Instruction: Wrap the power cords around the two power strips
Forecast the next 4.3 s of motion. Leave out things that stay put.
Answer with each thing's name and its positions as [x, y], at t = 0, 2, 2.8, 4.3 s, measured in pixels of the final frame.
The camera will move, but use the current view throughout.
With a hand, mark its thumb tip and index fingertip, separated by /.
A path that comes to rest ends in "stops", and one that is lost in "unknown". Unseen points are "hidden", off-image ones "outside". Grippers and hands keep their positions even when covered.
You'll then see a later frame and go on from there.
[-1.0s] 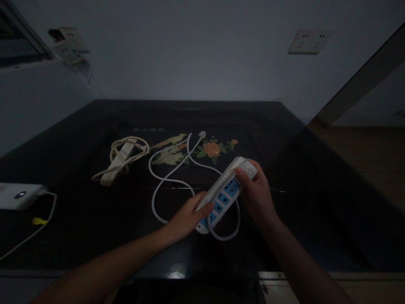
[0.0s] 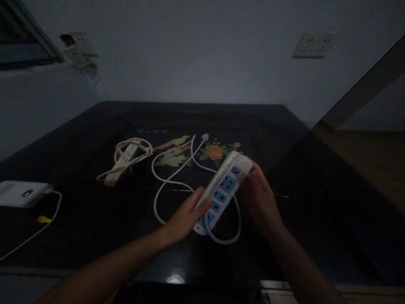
white power strip with blue sockets and cord: [222, 193] [230, 217] [213, 203] [201, 174]
left hand: [212, 199]/[211, 201] [201, 226]/[214, 217] [208, 212]/[209, 192] [197, 181]/[192, 178]

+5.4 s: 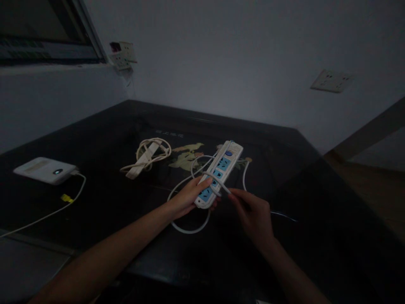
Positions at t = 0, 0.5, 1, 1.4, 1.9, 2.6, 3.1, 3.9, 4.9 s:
white power strip with blue sockets and cord: [219, 174] [219, 176] [223, 183] [226, 183] [225, 183] [222, 181] stops
left hand: [215, 178]/[217, 184] [218, 184]/[217, 184] [219, 190]/[217, 185] stops
right hand: [231, 196]/[224, 192] [234, 194]/[227, 191] [236, 192]/[228, 190] [235, 194]/[229, 192] [231, 194]/[228, 197] [218, 204]/[216, 194] [217, 206]/[214, 201] [232, 198]/[227, 195] [225, 198]/[226, 197]

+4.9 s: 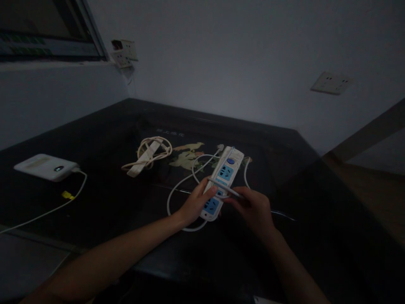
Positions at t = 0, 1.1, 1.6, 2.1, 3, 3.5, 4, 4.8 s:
white power strip with blue sockets and cord: [222, 182] [225, 182] [219, 175] [219, 177] [218, 178] [215, 173] [242, 216] [226, 193]
left hand: [219, 187]/[219, 185] [221, 186]/[220, 182] [214, 177]/[218, 181] [213, 177]/[221, 186] [209, 173]/[221, 187] [205, 173]/[218, 187] [224, 222]/[224, 213] [219, 208]/[221, 185]
right hand: [226, 197]/[227, 195] [247, 184]/[241, 186] [233, 193]/[226, 193] [231, 194]/[226, 199] [229, 198]/[223, 200] [234, 193]/[241, 205] unknown

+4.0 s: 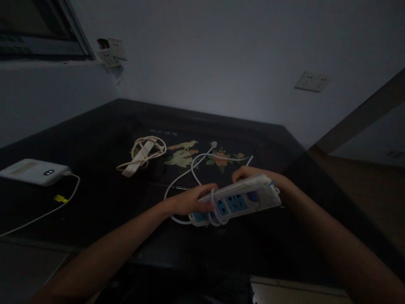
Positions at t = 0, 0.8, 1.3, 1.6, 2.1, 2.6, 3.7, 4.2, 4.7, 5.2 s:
white power strip with blue sockets and cord: [234, 203] [220, 184] [221, 175] [220, 171] [206, 162] [209, 171] [214, 172] [233, 205] [229, 217] [220, 203]
left hand: [219, 209]/[219, 203] [214, 199]/[215, 178] [213, 193]/[211, 176] [213, 187]/[211, 174] [203, 167]/[201, 165] [205, 168]/[210, 175] [209, 175]/[212, 178] [214, 219]/[225, 210] [215, 233]/[219, 213] [217, 218]/[223, 190]

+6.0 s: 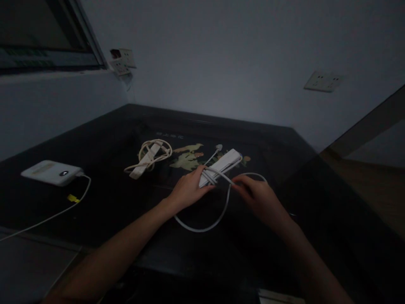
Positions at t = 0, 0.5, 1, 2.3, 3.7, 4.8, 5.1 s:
white power strip with blue sockets and cord: [220, 169] [219, 174] [223, 181] [217, 175] [220, 177] [217, 181] [217, 180]
left hand: [213, 187]/[208, 170] [218, 187]/[213, 175] [221, 186]/[220, 184] [214, 175]/[215, 178] [210, 174]/[220, 177] [206, 174]/[223, 186] [213, 176]/[222, 186]
right hand: [233, 186]/[229, 184] [230, 194]/[221, 190] [233, 188]/[233, 193] [236, 193]/[231, 192] [235, 191]/[230, 190] stops

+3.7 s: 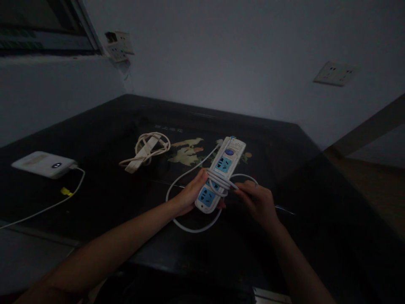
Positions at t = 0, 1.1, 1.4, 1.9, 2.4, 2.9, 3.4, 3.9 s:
white power strip with blue sockets and cord: [220, 174] [216, 178] [217, 177] [219, 174] [220, 173] [241, 198] [241, 233] [235, 241]
left hand: [209, 172]/[220, 175] [205, 170]/[222, 183] [212, 173]/[221, 184] [218, 184]/[220, 183] [215, 176]/[220, 185] [217, 217]/[226, 205] [216, 246]/[219, 223] [214, 254]/[213, 232]
right hand: [235, 190]/[230, 188] [230, 193]/[226, 191] [232, 191]/[228, 189] [236, 189]/[231, 186] [239, 190]/[234, 188] [238, 197]/[243, 196] [243, 214]/[241, 214] [238, 190]/[242, 191]

